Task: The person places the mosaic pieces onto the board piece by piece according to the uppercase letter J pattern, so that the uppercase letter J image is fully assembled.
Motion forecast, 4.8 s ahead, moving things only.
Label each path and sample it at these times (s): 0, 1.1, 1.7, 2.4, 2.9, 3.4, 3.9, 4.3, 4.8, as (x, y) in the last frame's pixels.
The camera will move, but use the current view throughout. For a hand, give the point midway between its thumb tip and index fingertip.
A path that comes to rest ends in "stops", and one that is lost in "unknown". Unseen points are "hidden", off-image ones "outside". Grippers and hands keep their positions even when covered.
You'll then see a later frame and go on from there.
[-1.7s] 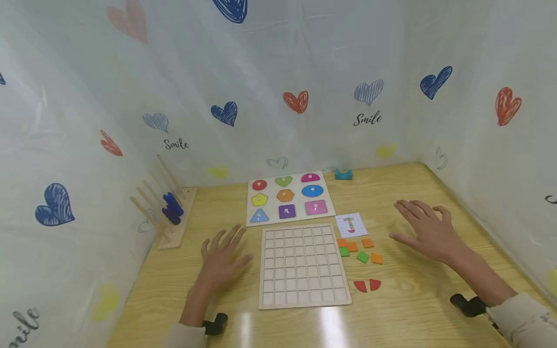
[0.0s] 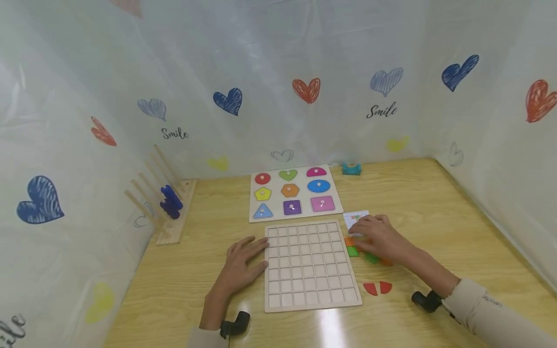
orange square tile: (349, 242) (349, 243) (346, 236) (331, 233) (321, 232) (311, 234) (303, 236) (299, 237) (295, 238)
right hand: (350, 243) (348, 247) (343, 241) (328, 239) (318, 237) (307, 238) (299, 239) (295, 241) (291, 242)

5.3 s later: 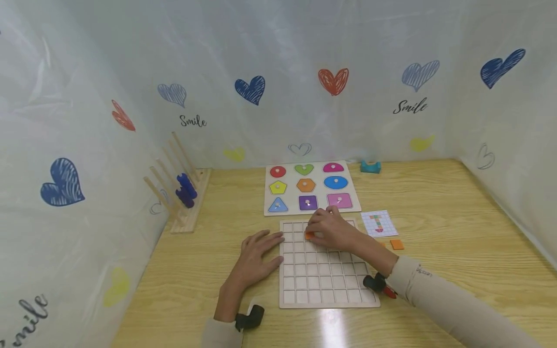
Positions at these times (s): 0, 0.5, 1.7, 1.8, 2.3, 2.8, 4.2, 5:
right hand: (305, 239) (305, 241) (332, 243) (336, 243) (357, 246) (369, 250) (397, 252) (400, 247)

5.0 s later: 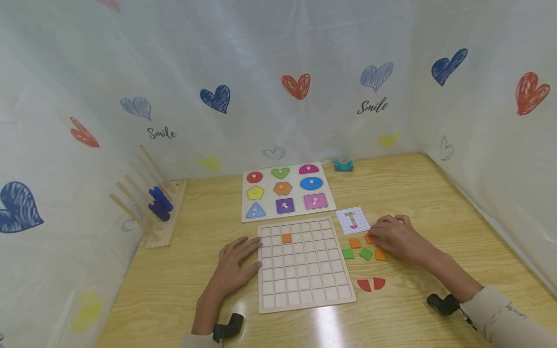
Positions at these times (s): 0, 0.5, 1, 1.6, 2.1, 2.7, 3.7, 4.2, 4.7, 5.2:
orange square tile: (370, 239) (366, 236) (356, 234) (348, 232) (343, 232) (334, 233) (321, 235) (315, 235) (311, 235) (307, 235)
right hand: (372, 242) (367, 242) (357, 239) (350, 239) (343, 238) (334, 238) (319, 239) (314, 239) (310, 239) (306, 238)

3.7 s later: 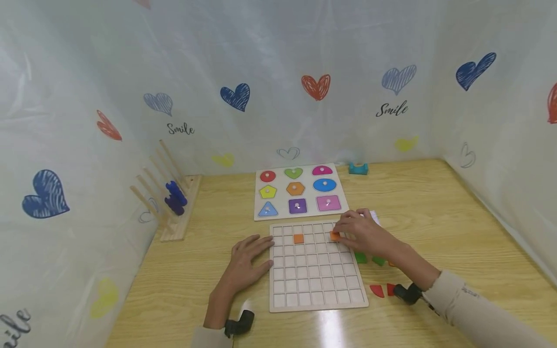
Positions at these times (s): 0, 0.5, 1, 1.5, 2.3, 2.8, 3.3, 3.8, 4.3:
orange square tile: (335, 237) (329, 237) (325, 237) (320, 237) stops
right hand: (333, 241) (327, 241) (323, 241) (319, 240) (318, 241) (333, 242) (351, 250) (359, 260) (360, 262)

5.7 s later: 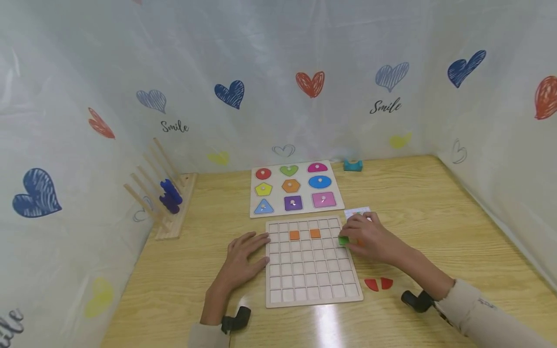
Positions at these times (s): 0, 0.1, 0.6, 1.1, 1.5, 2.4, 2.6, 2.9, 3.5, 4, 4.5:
green square tile: (344, 241) (342, 241) (335, 238) (327, 236) (325, 235) (315, 234) (313, 234) (310, 235) (306, 234) stops
right hand: (342, 244) (341, 244) (333, 243) (326, 240) (322, 238) (312, 237) (310, 237) (308, 237) (303, 237) stops

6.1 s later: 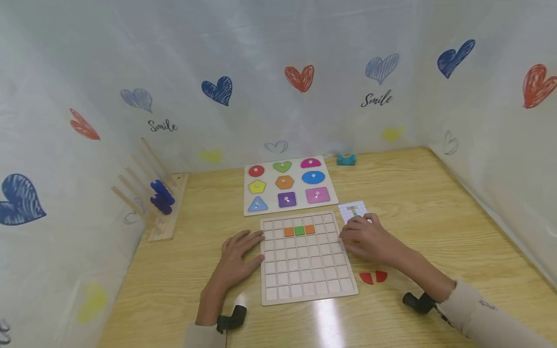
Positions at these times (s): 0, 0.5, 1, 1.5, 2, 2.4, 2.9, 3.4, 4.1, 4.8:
orange square tile: hidden hidden (357, 237) (356, 237) (355, 237) (350, 236) (344, 235) (335, 237) (325, 239) (316, 239)
right hand: (343, 244) (352, 244) (356, 242) (355, 241) (353, 240) (349, 239) (341, 240) (332, 241) (321, 242) (311, 242)

